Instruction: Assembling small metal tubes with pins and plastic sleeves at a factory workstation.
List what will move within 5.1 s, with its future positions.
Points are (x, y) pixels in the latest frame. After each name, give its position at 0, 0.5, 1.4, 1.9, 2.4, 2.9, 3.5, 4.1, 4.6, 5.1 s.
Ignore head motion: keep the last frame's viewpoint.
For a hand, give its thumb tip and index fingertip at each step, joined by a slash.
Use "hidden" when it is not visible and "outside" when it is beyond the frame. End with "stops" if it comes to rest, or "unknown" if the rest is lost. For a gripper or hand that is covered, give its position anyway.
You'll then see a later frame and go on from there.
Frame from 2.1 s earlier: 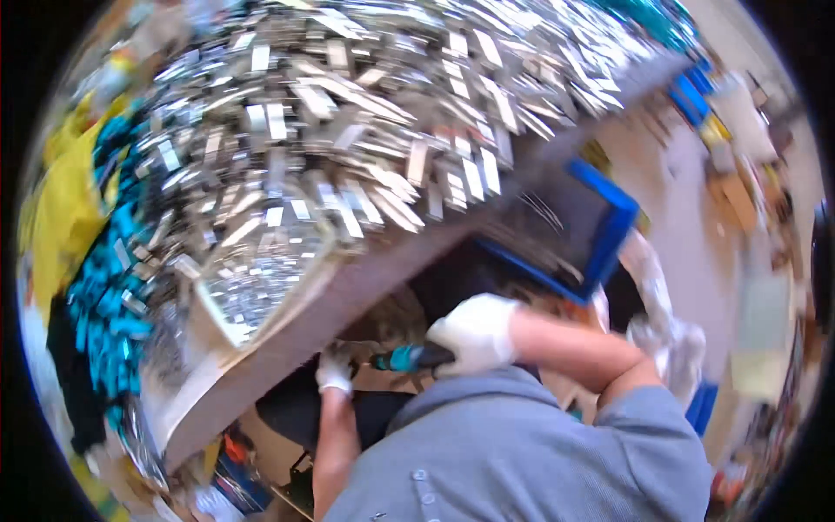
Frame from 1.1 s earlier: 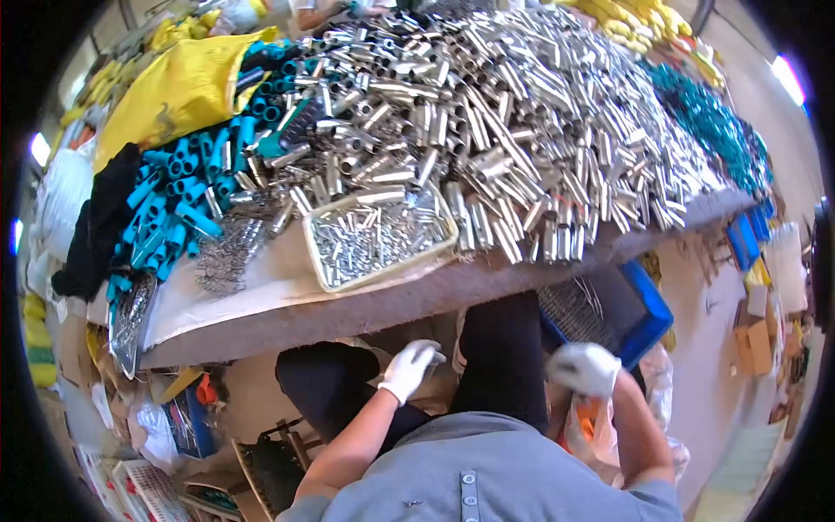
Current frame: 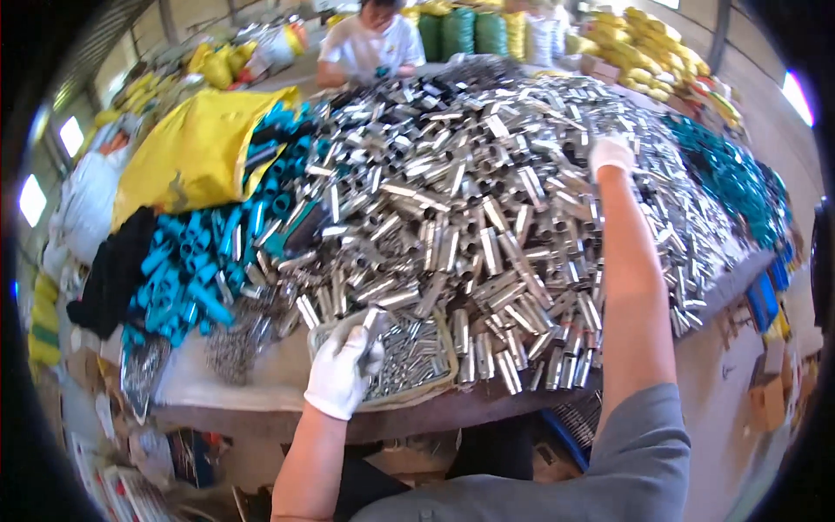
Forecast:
slotted steel tube: (372, 325) (352, 366) (372, 459) (447, 456) (455, 453) (449, 453) (434, 463) (389, 470) (395, 473) (413, 477)
thin metal rod with cylindrical end: hidden hidden hidden hidden hidden hidden (531, 444) (466, 428) (470, 434) (457, 449)
left hand: (362, 327)/(372, 315) (332, 372)/(336, 356) (356, 445)/(380, 432) (438, 459)/(453, 448) (448, 450)/(459, 436) (446, 447)/(457, 434) (429, 462)/(448, 441) (381, 472)/(403, 458) (386, 476)/(410, 461) (409, 479)/(436, 461)
right hand: (603, 146)/(604, 145) (613, 200)/(608, 188) (432, 453)/(418, 433) (469, 435)/(464, 427) (577, 411)/(579, 409) (566, 408)/(576, 406) (527, 452)/(530, 444) (487, 430)/(479, 417) (486, 435)/(478, 423) (453, 465)/(446, 454)

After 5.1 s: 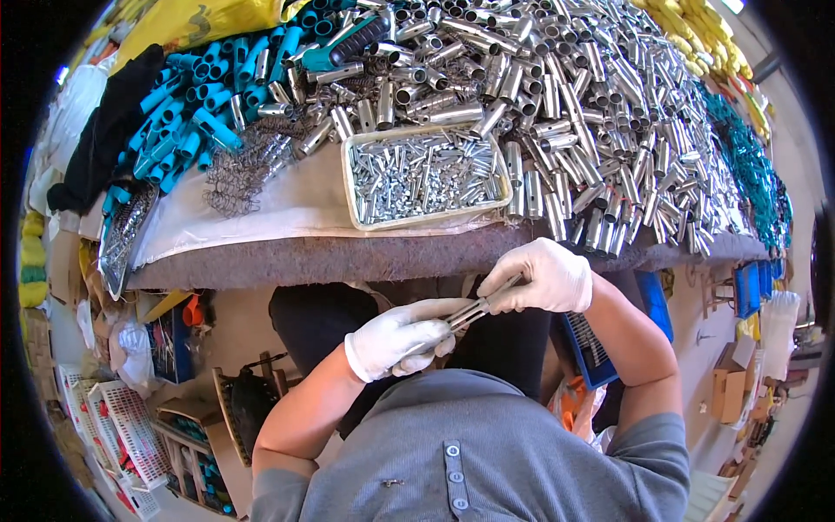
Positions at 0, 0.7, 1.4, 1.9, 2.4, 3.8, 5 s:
slotted steel tube: (447, 326) (448, 343) (450, 351) (454, 350) (445, 346) (401, 337) (370, 254)
thin metal rod with cylindrical end: (502, 291) (505, 308) (497, 322) (498, 321) hidden hidden hidden
left hand: (447, 325)/(471, 309) (445, 338)/(476, 325) (443, 352)/(471, 336) (452, 354)/(472, 336) (440, 349)/(467, 330) (387, 343)/(418, 318) (360, 265)/(379, 234)
right hand: (497, 311)/(488, 298) (499, 325)/(481, 314) (494, 337)/(482, 323) (496, 334)/(485, 323) (483, 308)/(474, 303) (454, 239)/(444, 225) (436, 172)/(425, 153)

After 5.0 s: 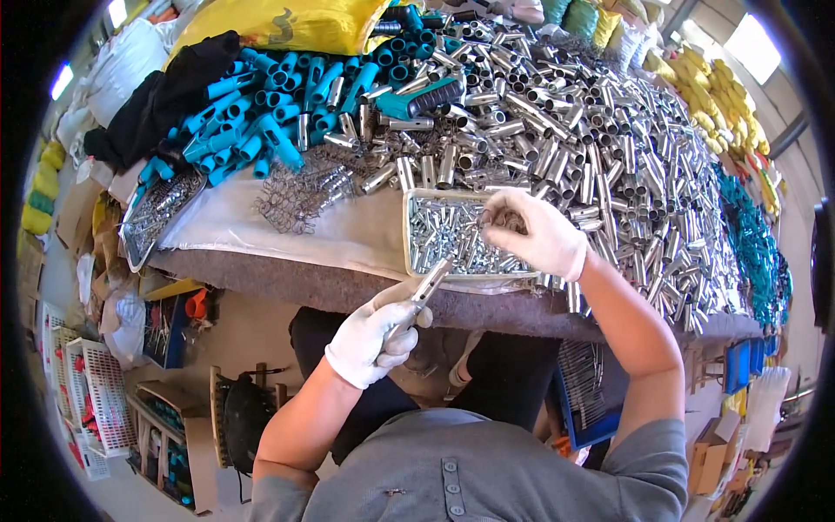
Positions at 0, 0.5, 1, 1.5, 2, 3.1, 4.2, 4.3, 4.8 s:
slotted steel tube: (419, 299) (430, 321) (455, 351) (431, 319) (441, 354) (400, 326) (411, 400) hidden hidden
wire coil spring: (504, 221) (530, 261) (492, 323) (448, 306) (466, 338) (410, 315) hidden hidden hidden
teal plastic sleeve: (361, 85) (361, 85) (361, 85) (361, 85) (361, 85) (459, 270) (454, 388) (452, 387) (444, 352)
left hand: (410, 307)/(428, 283) (414, 333)/(434, 311) (447, 351)/(461, 347) (423, 328)/(435, 331) (428, 358)/(446, 364) (380, 335)/(394, 329) (434, 363)/(445, 382) (439, 363)/(450, 384) (427, 352)/(442, 341)
right hand: (490, 240)/(483, 221) (515, 283)/(498, 257) (482, 358)/(457, 330) (493, 314)/(485, 296) (492, 187)/(481, 162) (473, 246)/(480, 234) (482, 375)/(476, 375) (473, 362)/(465, 363) (475, 299)/(460, 285)

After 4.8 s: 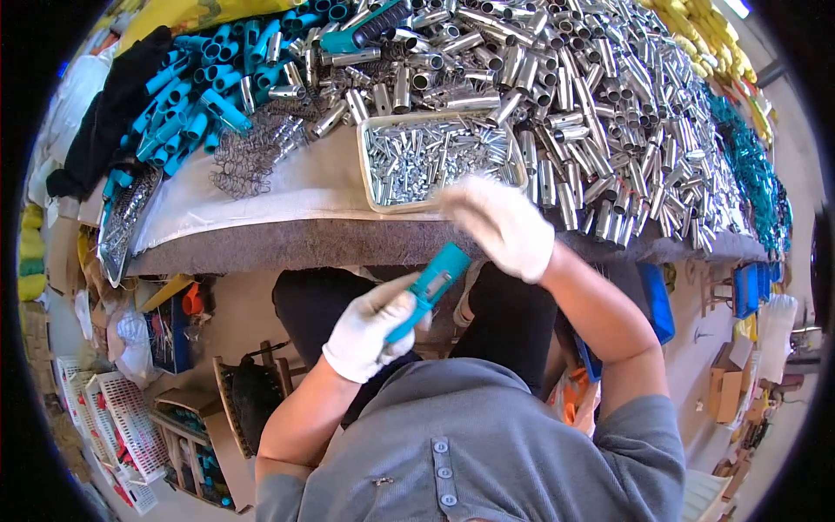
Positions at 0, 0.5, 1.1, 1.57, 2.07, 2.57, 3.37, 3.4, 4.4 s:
teal plastic sleeve: (427, 291) (399, 264) (408, 260) (420, 271) (409, 278) (451, 269) (450, 266) (452, 267) (425, 267)
short shiny steel tube: hidden hidden hidden hidden hidden (540, 150) (478, 246) (495, 241) (556, 148)
small metal pin: hidden hidden (414, 264) (424, 286) hidden hidden hidden hidden hidden
left hand: (408, 294)/(427, 280) (378, 263)/(404, 258) (396, 269)/(412, 255) (418, 293)/(415, 266) (390, 286)/(409, 268) (434, 270)/(452, 278) (436, 266)/(457, 265) (435, 267)/(456, 266) (430, 270)/(430, 263)
right hand: (453, 225)/(434, 212) (452, 173)/(450, 169) (424, 272)/(425, 260) (436, 284)/(421, 259) (427, 280)/(425, 270) (545, 156)/(539, 134) (483, 279)/(476, 227) (490, 276)/(489, 223) (539, 171)/(549, 146)

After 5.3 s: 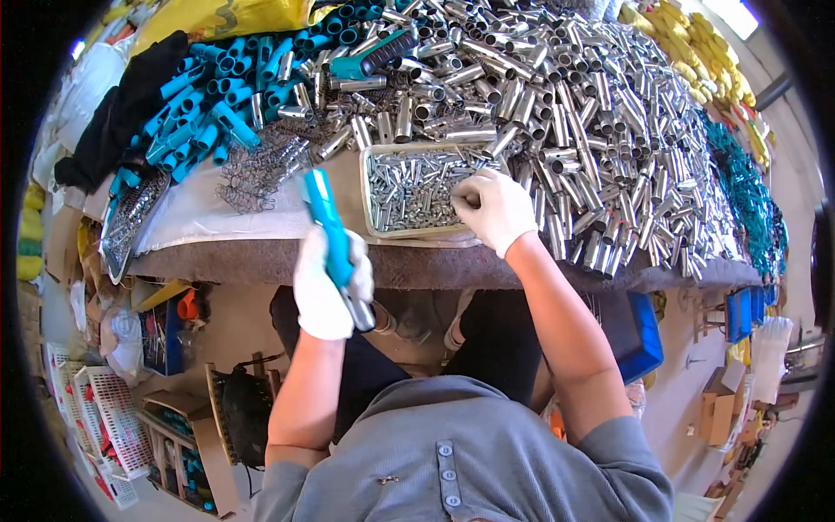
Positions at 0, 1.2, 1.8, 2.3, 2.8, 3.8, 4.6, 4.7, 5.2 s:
slotted steel tube: (359, 311) (402, 342) (400, 342) (405, 338) (410, 339) (408, 345) (403, 347) (397, 350) (408, 363)
teal plastic sleeve: (329, 228) (390, 266) (388, 265) (410, 259) (409, 262) (415, 269) (393, 278) (400, 284) (401, 285)
small metal pin: hidden (441, 203) (442, 196) (417, 270) (420, 269) (424, 278) hidden hidden hidden
left hand: (308, 225)/(348, 242) (366, 264)/(395, 262) (368, 263)/(396, 266) (403, 264)/(409, 246) (399, 263)/(410, 249) (407, 273)/(412, 254) (384, 271)/(405, 270) (378, 272)/(408, 272) (385, 278)/(414, 276)
right hand: (459, 199)/(462, 198) (447, 203)/(446, 197) (441, 206)/(443, 199) (419, 268)/(425, 262) (428, 275)/(425, 267) (428, 281)/(428, 274) (450, 212)/(449, 209) (447, 210)/(447, 208) (452, 205)/(449, 196)

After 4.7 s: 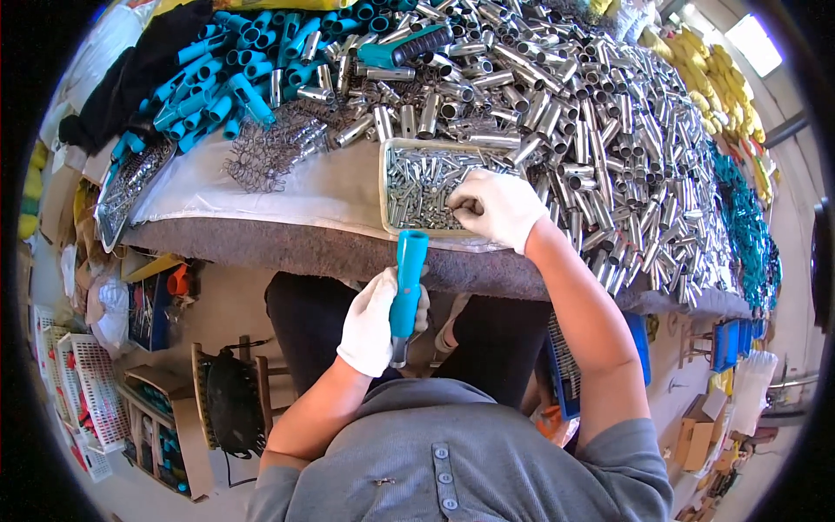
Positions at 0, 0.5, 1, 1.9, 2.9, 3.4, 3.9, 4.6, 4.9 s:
slotted steel tube: (399, 351) (409, 365) (400, 365) (390, 378) (407, 383) (406, 386) (422, 330) (387, 285) (305, 184)
teal plastic sleeve: (408, 283) (409, 285) (397, 285) (412, 282) (436, 300) (433, 306) (393, 260) (357, 193) (273, 101)
small metal pin: hidden (457, 203) (456, 202) (427, 292) (448, 310) hidden hidden hidden hidden
left hand: (388, 269)/(416, 272) (394, 276)/(423, 276) (385, 276)/(410, 279) (394, 274)/(441, 264) (413, 285)/(453, 304) (412, 290)/(458, 288) (368, 254)/(403, 250) (337, 187)/(377, 192) (253, 106)/(290, 95)
right hand: (462, 213)/(462, 211) (468, 208)/(465, 199) (462, 208)/(462, 201) (429, 299)/(430, 292) (445, 309)/(450, 307) (453, 306)/(439, 305) (403, 351)/(399, 316) (642, 111)/(651, 118) (600, 45)/(601, 49)

